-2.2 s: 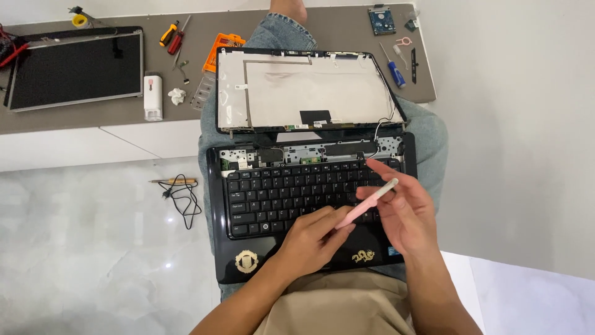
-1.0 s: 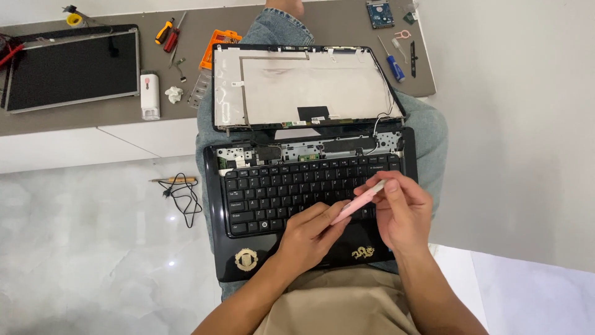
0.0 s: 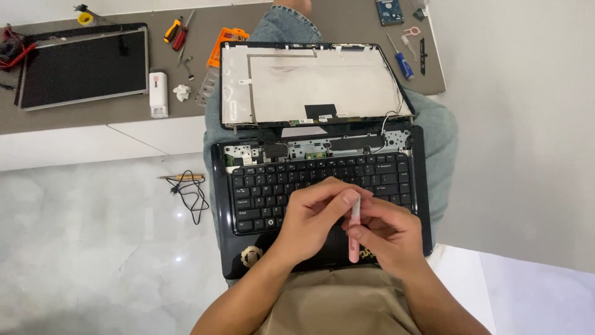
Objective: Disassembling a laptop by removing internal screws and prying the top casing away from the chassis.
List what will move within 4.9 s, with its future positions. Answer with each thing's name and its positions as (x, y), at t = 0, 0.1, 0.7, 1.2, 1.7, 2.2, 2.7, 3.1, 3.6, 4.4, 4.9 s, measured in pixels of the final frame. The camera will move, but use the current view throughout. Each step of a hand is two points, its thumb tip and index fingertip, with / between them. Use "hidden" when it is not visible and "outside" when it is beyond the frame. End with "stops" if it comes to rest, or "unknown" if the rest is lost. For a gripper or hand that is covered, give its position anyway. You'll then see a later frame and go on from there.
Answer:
small pink-handled cleaning brush: (354, 229) (353, 233) (352, 248) (366, 243) (442, 195) (426, 163) (423, 194) (422, 181) (417, 147) (421, 141) (425, 140)
left hand: (350, 198)/(363, 196) (350, 201)/(361, 198) (323, 238)/(333, 232) (335, 230)/(344, 225) (330, 222)/(332, 210) (315, 208)/(323, 209) (318, 211)/(327, 205) (321, 213)/(330, 207) (323, 213)/(331, 209) stops
right hand: (354, 232)/(352, 213) (350, 234)/(349, 217) (340, 258)/(336, 244) (367, 249)/(360, 229) (439, 201)/(439, 189) (419, 160)/(417, 160) (418, 191)/(413, 192) (414, 177)/(412, 180) (410, 141)/(408, 149) (414, 139)/(418, 137) (419, 133)/(416, 140)

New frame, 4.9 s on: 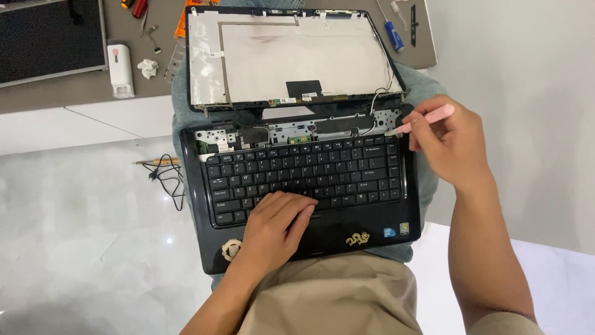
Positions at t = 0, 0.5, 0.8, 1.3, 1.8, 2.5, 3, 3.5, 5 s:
small pink-handled cleaning brush: (420, 121) (359, 127) (309, 129) (262, 130) (316, 125) (422, 119) (455, 127) (443, 139) (436, 184)
left hand: (311, 206)/(317, 202) (307, 205)/(313, 202) (304, 206)/(308, 204) (300, 207)/(305, 203) (298, 207)/(305, 203) (304, 210)/(306, 205) (306, 210)/(309, 205) stops
right hand: (414, 114)/(410, 121) (350, 121)/(349, 128) (302, 124)/(300, 133) (257, 127)/(254, 136) (311, 119)/(306, 126) (421, 116)/(417, 113) (459, 122)/(460, 119) (447, 133)/(446, 131) (444, 173)/(439, 174)

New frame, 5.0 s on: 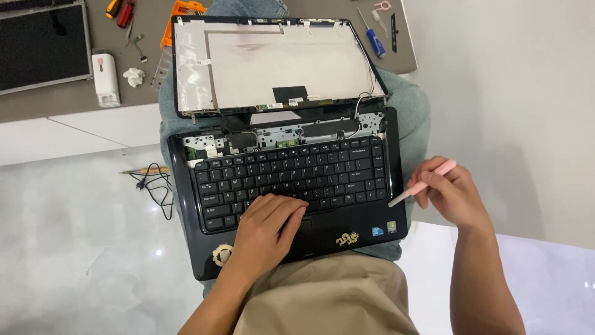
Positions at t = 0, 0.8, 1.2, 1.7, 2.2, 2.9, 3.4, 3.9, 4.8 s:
small pink-handled cleaning brush: (422, 184) (422, 185) (426, 193) (414, 200) (393, 204) (310, 217) (259, 224) (220, 211) (203, 184)
left hand: (303, 211)/(304, 205) (302, 207)/(309, 204) (303, 208)/(309, 206) (301, 208)/(308, 206) (292, 207)/(301, 204) (157, 203)/(156, 184) (160, 210)/(162, 183) stops
right hand: (429, 173)/(425, 175) (431, 174)/(426, 178) (436, 185)/(429, 188) (416, 197)/(407, 195) (397, 206)/(390, 202) (314, 223)/(305, 217) (263, 230)/(254, 226) (221, 214)/(215, 210) (210, 195)/(195, 189)

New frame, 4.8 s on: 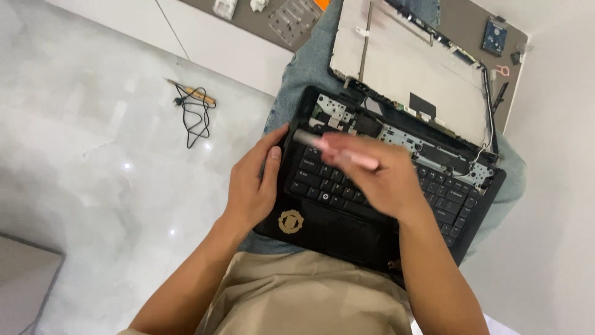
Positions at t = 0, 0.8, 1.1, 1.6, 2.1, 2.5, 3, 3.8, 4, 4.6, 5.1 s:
small pink-handled cleaning brush: (336, 150) (330, 153) (324, 153) (332, 114) (331, 118) (326, 110) (311, 194) (313, 197) (324, 149) (314, 142) (319, 169)
left hand: (274, 150)/(286, 127) (286, 154)/(284, 126) (283, 152)/(283, 124) (272, 148)/(282, 123) (275, 148)/(282, 124) (273, 148)/(282, 124) (268, 147)/(282, 123) (270, 147)/(283, 125) (273, 151)/(284, 128) (265, 147)/(276, 121) (266, 144)/(279, 119)
right hand: (335, 164)/(325, 150) (330, 154)/(324, 144) (325, 147)/(316, 144) (335, 115)/(320, 109) (344, 118)/(318, 96) (331, 108)/(308, 93) (311, 191)/(287, 170) (313, 188)/(293, 170) (322, 162)/(302, 138) (313, 151)/(291, 128) (324, 163)/(299, 142)

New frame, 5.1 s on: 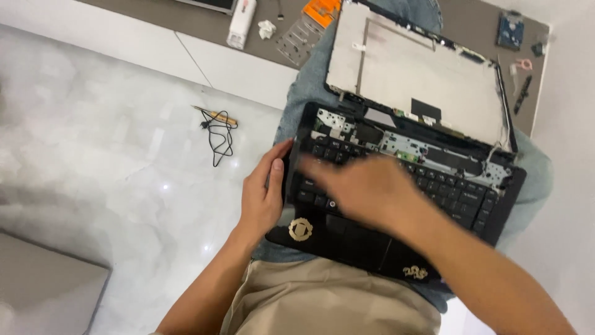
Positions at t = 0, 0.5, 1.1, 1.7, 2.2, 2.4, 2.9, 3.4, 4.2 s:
small pink-handled cleaning brush: (327, 181) (356, 188) (363, 186) (368, 181) (367, 182) (365, 180) stops
left hand: (277, 160)/(289, 137) (308, 142)/(301, 117) (310, 135)/(299, 118) (200, 133)/(234, 118) (244, 214)/(275, 217) (270, 230)/(285, 231) (303, 230)/(315, 224) (316, 241)/(313, 234) (315, 243)/(312, 236)
right hand: (330, 174)/(308, 157) (354, 193)/(332, 165) (359, 192)/(347, 165) (367, 190)/(362, 162) (365, 192)/(363, 166) stops

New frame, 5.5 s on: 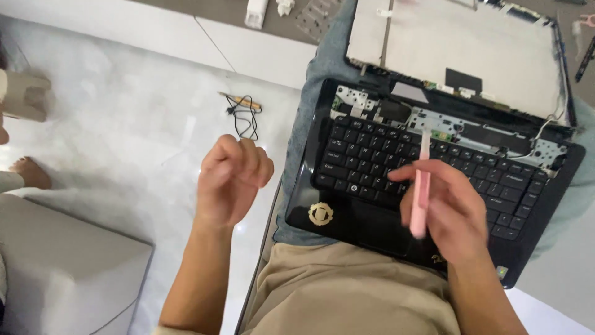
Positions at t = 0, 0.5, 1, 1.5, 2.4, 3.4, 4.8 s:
small pink-handled cleaning brush: (421, 184) (364, 230) (345, 228) (340, 248) outside (586, 271) (541, 251)
left hand: (238, 167)/(235, 168) (311, 223)/(304, 170) (290, 194)/(300, 170) (213, 187)/(237, 190) (451, 254)/(467, 264) (440, 207)/(488, 179) (399, 196)/(400, 169)
right hand: (430, 200)/(418, 165) (352, 237)/(344, 214) (334, 224)/(321, 212) (331, 244)/(325, 238) (591, 276)/outside (546, 261)/(553, 247) (509, 261)/(523, 240)

